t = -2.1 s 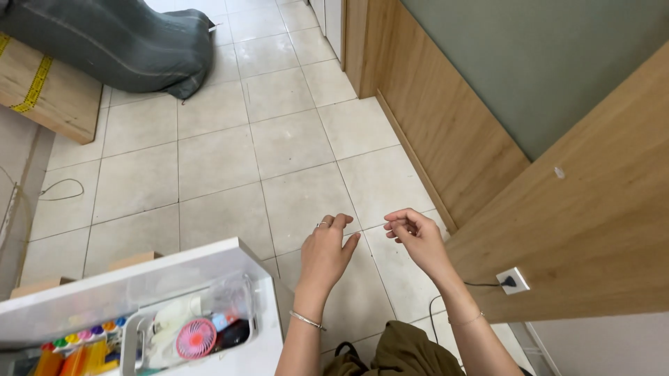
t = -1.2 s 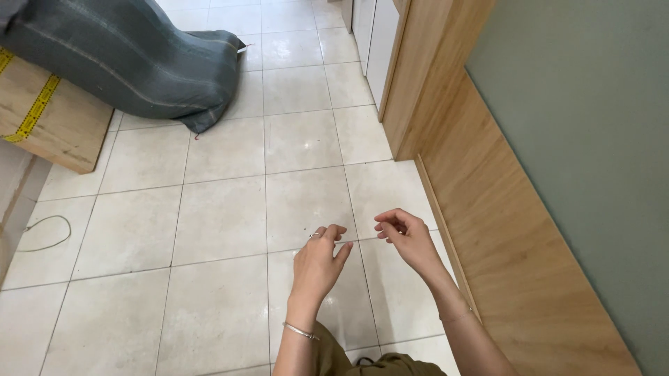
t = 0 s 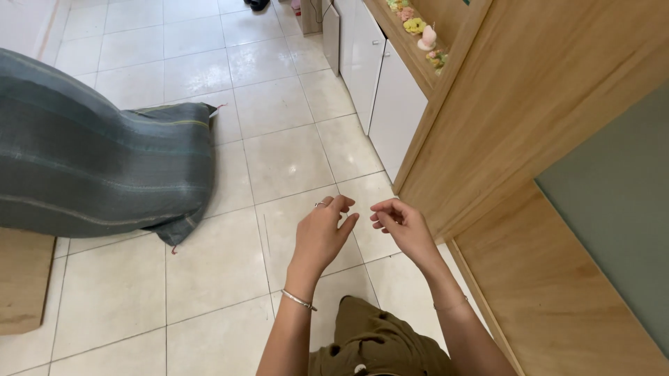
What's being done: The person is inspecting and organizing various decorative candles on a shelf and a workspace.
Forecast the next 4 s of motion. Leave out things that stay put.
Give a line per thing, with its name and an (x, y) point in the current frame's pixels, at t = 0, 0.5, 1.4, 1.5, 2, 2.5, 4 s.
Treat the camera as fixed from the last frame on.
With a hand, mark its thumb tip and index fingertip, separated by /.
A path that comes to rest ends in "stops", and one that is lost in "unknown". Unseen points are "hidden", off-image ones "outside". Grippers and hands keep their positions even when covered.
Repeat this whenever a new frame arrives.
left hand: (356, 215)/(349, 206) (348, 106)/(344, 104) outside outside outside outside outside
right hand: (379, 212)/(373, 210) (377, 113)/(372, 113) (361, 7)/(357, 8) outside outside outside outside

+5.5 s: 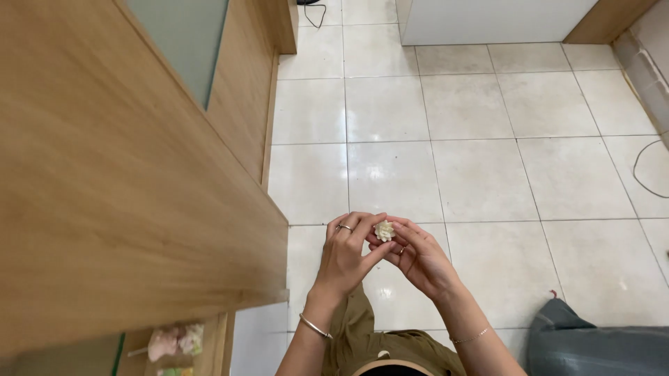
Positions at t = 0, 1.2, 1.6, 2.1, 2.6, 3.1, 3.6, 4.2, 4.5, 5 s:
small white flower candle: (384, 231) outside outside outside outside outside outside outside outside outside
left hand: (391, 245)/(383, 217) outside outside outside outside outside outside outside outside outside
right hand: (399, 222)/(380, 218) outside outside outside outside outside outside outside outside outside

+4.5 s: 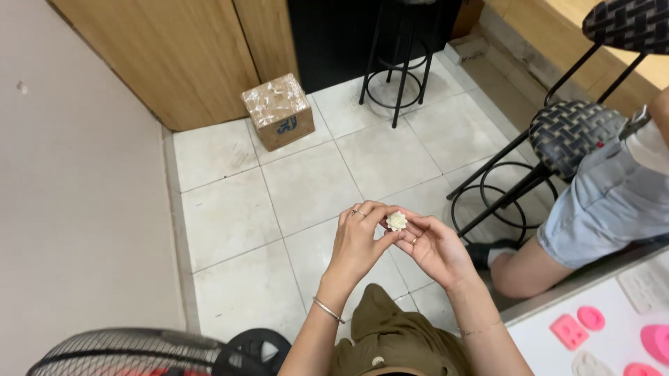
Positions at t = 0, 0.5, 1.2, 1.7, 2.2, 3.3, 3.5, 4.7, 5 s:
small white flower candle: (396, 221) (430, 114) outside outside outside outside outside outside outside
left hand: (401, 235)/(395, 212) (433, 128)/(430, 110) (455, 10)/(462, 1) outside outside outside outside outside outside
right hand: (417, 216)/(395, 208) (444, 127)/(425, 124) (471, 28)/(460, 27) outside outside outside outside (605, 6)/(617, 8) (608, 3)/(617, 6)

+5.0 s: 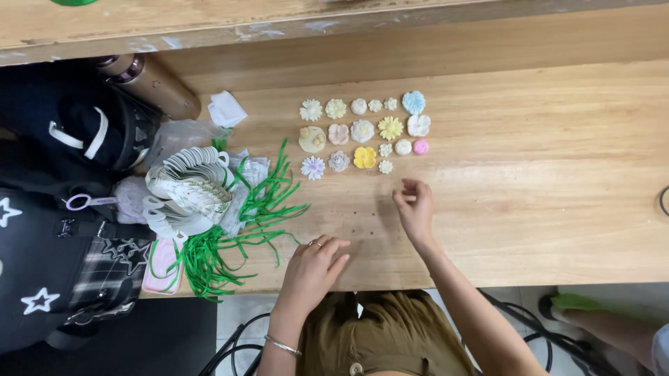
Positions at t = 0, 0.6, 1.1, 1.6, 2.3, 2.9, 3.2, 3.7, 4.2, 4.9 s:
left hand: (345, 257)/(344, 245) (334, 266)/(325, 255) outside/(272, 371) outside outside outside outside outside outside outside
right hand: (394, 191)/(404, 182) (356, 224)/(347, 223) (302, 297)/(291, 299) outside outside outside outside outside outside outside

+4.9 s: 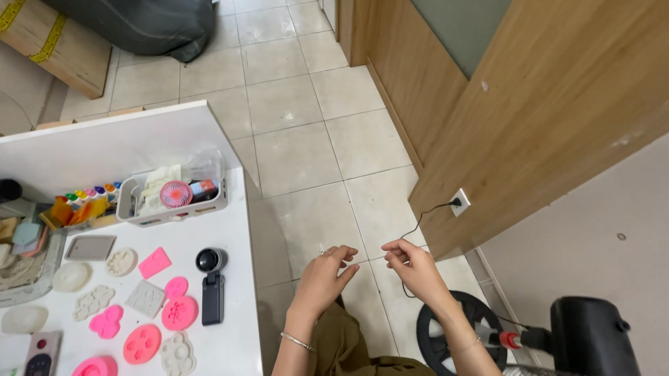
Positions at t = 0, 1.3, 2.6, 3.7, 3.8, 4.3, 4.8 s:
left hand: (356, 267)/(353, 256) outside outside outside outside outside outside
right hand: (389, 256)/(383, 249) (322, 6)/(319, 7) outside outside outside outside outside

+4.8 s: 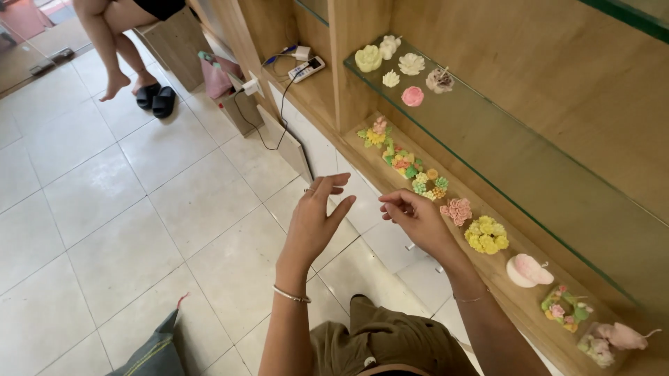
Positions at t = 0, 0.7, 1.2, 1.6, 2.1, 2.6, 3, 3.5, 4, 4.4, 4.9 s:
pink rose candle: (413, 96) (413, 96) (413, 96) (416, 98) (407, 63) (418, 79) (420, 83) (421, 81) (422, 85) (418, 70) (410, 93)
left hand: (353, 199)/(345, 179) (406, 99)/(409, 73) (413, 112)/(426, 92) (414, 109)/(423, 97) (403, 85)/(423, 49) (410, 98)/(426, 42) (411, 104)/(430, 68) (413, 101)/(432, 68) (412, 103)/(434, 81) (408, 79)/(433, 68) (406, 110)/(416, 91)
right hand: (389, 207)/(381, 202) (400, 140)/(390, 133) (398, 138)/(399, 128) (398, 138)/(401, 126) (420, 111)/(433, 101) (426, 106)/(444, 97) (423, 111)/(446, 96) (419, 115)/(445, 92) (431, 124)/(458, 105) (423, 129)/(449, 110) (415, 136)/(437, 122)

